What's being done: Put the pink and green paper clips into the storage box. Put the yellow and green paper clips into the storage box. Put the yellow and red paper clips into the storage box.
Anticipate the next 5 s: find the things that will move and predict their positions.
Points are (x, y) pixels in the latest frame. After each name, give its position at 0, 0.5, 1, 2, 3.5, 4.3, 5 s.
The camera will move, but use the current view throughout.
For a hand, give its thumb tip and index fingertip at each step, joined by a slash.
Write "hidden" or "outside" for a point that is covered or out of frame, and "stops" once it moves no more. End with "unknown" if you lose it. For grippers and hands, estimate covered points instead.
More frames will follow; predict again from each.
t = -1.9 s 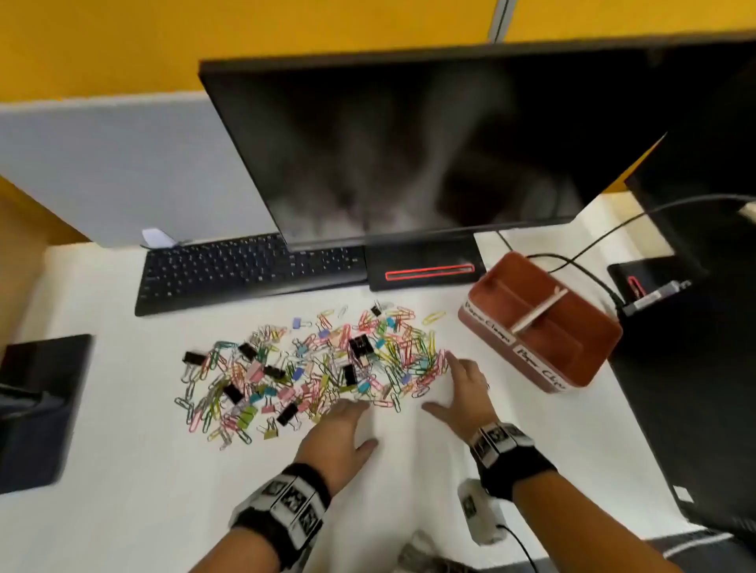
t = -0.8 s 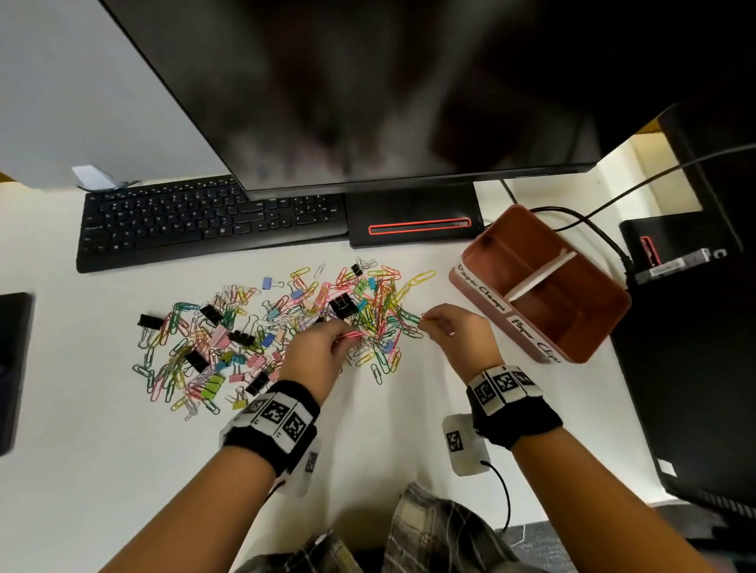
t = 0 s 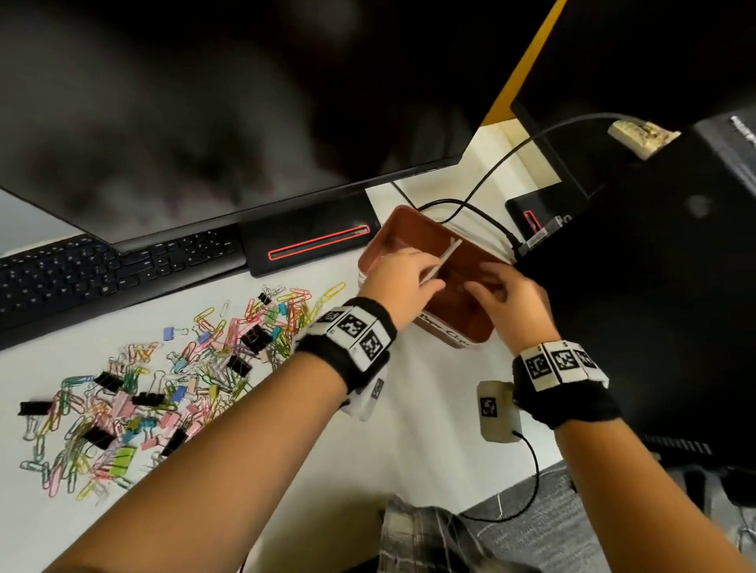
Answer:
green paper clip: (461, 280) (450, 295) (450, 295) hidden hidden hidden hidden
blue binder clip: hidden hidden hidden (393, 307) hidden (369, 362) (369, 362)
left hand: (441, 283)/(438, 263) (274, 423)/(272, 399) (299, 393)/(281, 370) (356, 317)/(358, 312) (422, 307)/(407, 301) (324, 391)/(317, 363) (324, 375)/(321, 374)
right hand: (470, 282)/(478, 263) (368, 367)/(359, 337) (307, 396)/(315, 344) (399, 329)/(401, 315) (450, 306)/(449, 312) (404, 375)/(396, 345) (402, 374)/(402, 373)

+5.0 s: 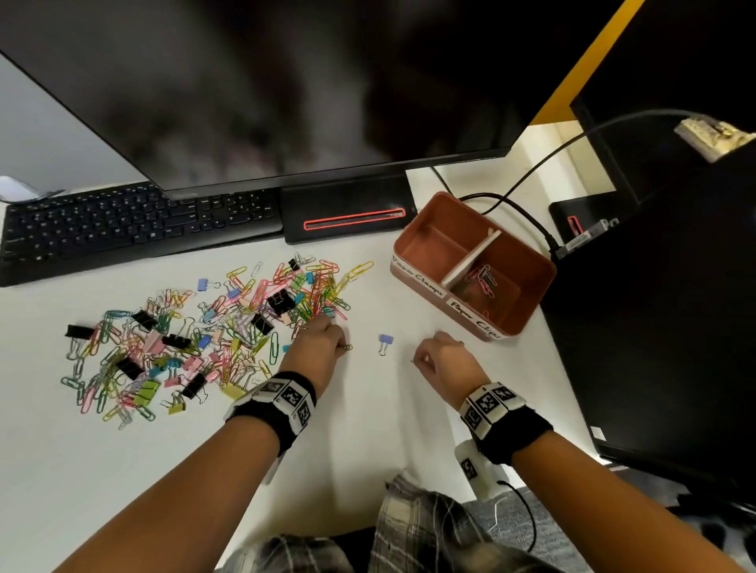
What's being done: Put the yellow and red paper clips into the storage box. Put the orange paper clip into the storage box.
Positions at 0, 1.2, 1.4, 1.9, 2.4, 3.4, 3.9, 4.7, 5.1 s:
yellow paper clips: hidden (337, 302) (343, 303) (360, 279) hidden hidden hidden hidden hidden
red paper clip: hidden hidden hidden (316, 299) (506, 252) hidden hidden hidden hidden
orange paper clip: hidden hidden hidden hidden hidden hidden (329, 297) (353, 269) hidden
left hand: (340, 347)/(338, 346) (308, 326)/(306, 307) (314, 322)/(311, 307) (306, 307)/(307, 304) (492, 267)/(491, 260) (317, 320)/(303, 282) (313, 309)/(308, 306) (313, 286)/(308, 289) (501, 261)/(488, 258)
right hand: (417, 359)/(417, 359) (348, 303)/(347, 301) (354, 303)/(354, 303) (369, 285)/(369, 285) (508, 270)/(508, 264) (320, 307)/(322, 261) (329, 301)/(336, 293) (364, 273)/(368, 269) (514, 264)/(514, 253)

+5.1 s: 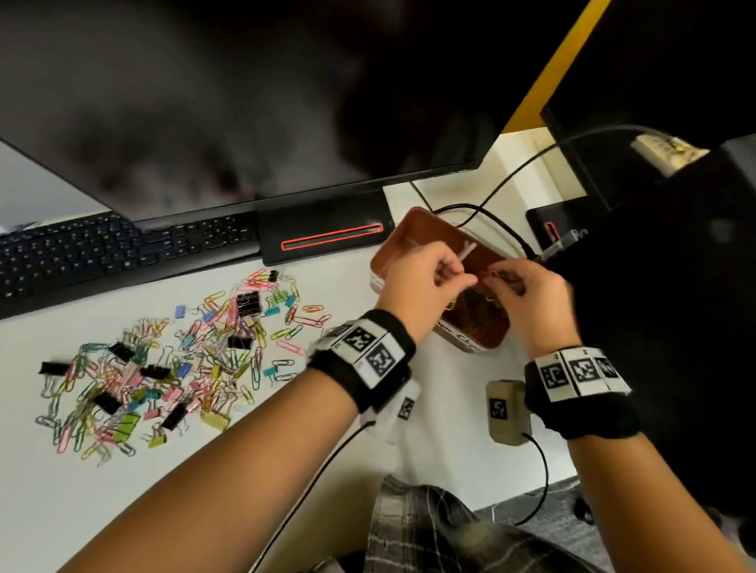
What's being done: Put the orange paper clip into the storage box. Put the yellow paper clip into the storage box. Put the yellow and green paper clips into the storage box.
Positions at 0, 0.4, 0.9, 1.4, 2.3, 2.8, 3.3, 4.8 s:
yellow paper clip: hidden hidden hidden hidden (307, 320) (457, 294) hidden hidden
light pink paper clip: (291, 347) (291, 347) (291, 347) hidden hidden (414, 301) hidden hidden
left hand: (473, 278)/(460, 275) (339, 323)/(337, 304) (311, 377)/(286, 323) (289, 338)/(287, 330) (287, 339)/(293, 337) (410, 305)/(412, 297) (377, 300)/(376, 289) (249, 295)/(258, 292)
right hand: (488, 278)/(488, 267) (428, 295)/(420, 284) (350, 330)/(338, 321) (337, 329)/(322, 305) (315, 317)/(315, 315) (463, 302)/(461, 292) (447, 292)/(437, 281) (298, 304)/(296, 307)

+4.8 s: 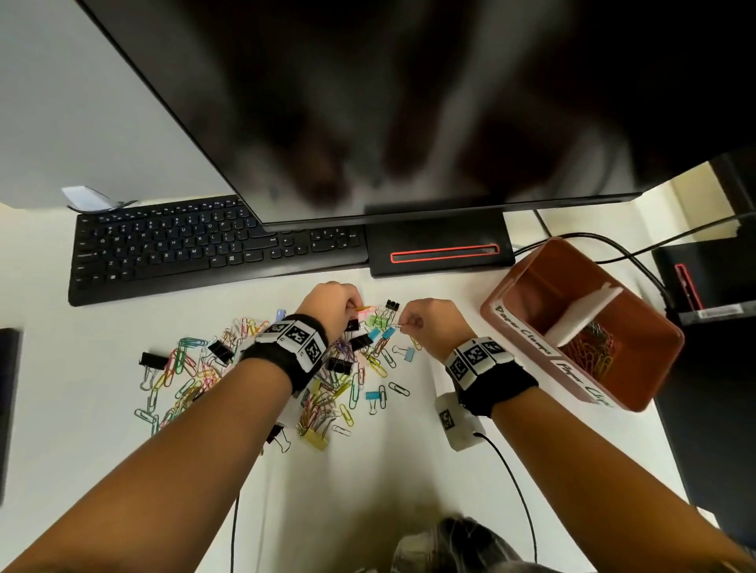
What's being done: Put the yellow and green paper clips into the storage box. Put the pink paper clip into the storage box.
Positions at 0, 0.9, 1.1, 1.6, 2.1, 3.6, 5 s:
yellow paper clip: hidden hidden hidden (386, 365) (445, 358) hidden hidden
left hand: (350, 307)/(359, 304) (334, 381)/(341, 365) (349, 405)/(351, 382) (346, 395)/(353, 390) (350, 387)/(356, 385) (297, 447)/(295, 426) (298, 399)/(301, 393)
right hand: (403, 324)/(400, 326) (380, 371)/(379, 353) (380, 369)/(384, 363) (396, 363)/(397, 364) (460, 365)/(460, 364) (420, 406)/(414, 366) (377, 365)/(382, 364)

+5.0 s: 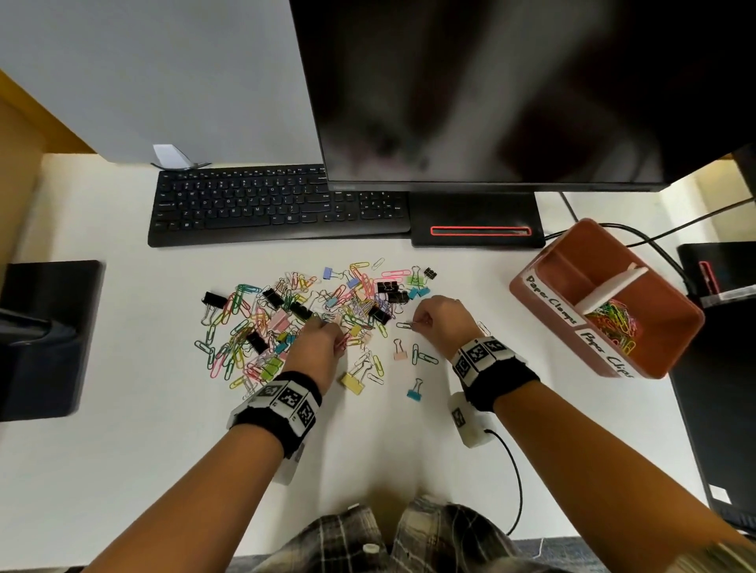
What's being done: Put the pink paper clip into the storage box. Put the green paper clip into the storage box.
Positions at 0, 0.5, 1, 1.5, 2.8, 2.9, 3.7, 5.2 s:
pink paper clip: (344, 339) (344, 336) (328, 325) (555, 304) hidden hidden hidden hidden
green paper clip: hidden hidden hidden hidden (426, 357) (424, 358) (404, 352) (387, 337)
left hand: (339, 345)/(342, 341) (340, 341)/(341, 334) (331, 334)/(331, 320) (554, 318)/(565, 298) (317, 370)/(314, 350) (321, 366)/(317, 344) (317, 356)/(317, 360) (314, 345)/(316, 345)
right hand: (412, 324)/(416, 324) (425, 332)/(419, 329) (425, 334)/(414, 330) (562, 330)/(562, 324) (432, 360)/(433, 353) (432, 355)/(432, 354) (412, 353)/(410, 352) (390, 336)/(391, 336)

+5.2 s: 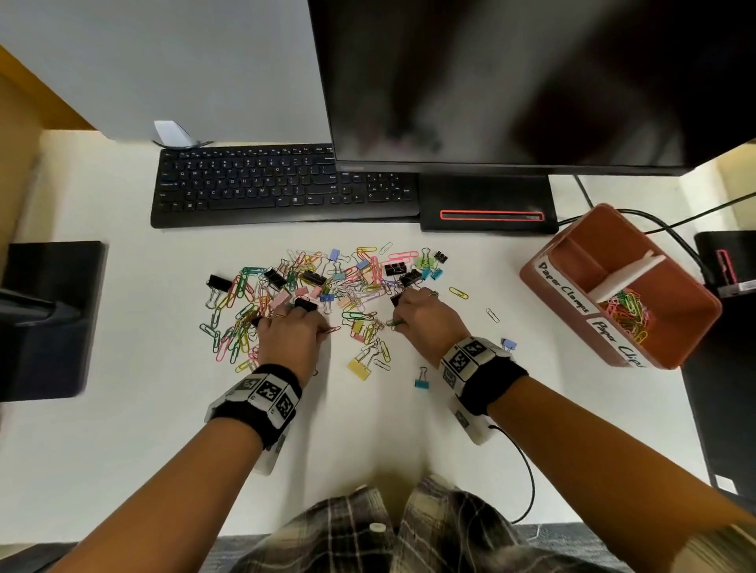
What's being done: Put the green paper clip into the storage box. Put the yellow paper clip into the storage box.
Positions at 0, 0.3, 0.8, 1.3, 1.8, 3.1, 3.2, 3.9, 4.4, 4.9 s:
green paper clip: (393, 323) (400, 322) (404, 328) (504, 330) hidden hidden hidden hidden hidden hidden
red paper clip: (332, 330) (347, 327) (373, 322) (389, 301) hidden hidden hidden hidden hidden hidden
yellow paper clip: (458, 293) (458, 293) (458, 293) (458, 293) (458, 293) hidden hidden hidden (440, 282) hidden
left hand: (320, 330)/(322, 330) (330, 326)/(331, 327) (364, 319)/(365, 318) (384, 302)/(382, 306) (666, 309)/(663, 295) (375, 301)/(376, 288) (372, 302)/(374, 293) (355, 308)/(354, 303) (406, 299)/(406, 293) (681, 314)/(682, 300)
right hand: (397, 322)/(398, 322) (403, 326)/(396, 314) (415, 329)/(405, 327) (506, 336)/(500, 330) (687, 314)/(689, 279) (451, 292)/(441, 296) (444, 268)/(437, 274) (392, 299)/(382, 302) (452, 281)/(445, 272) (699, 304)/(690, 282)

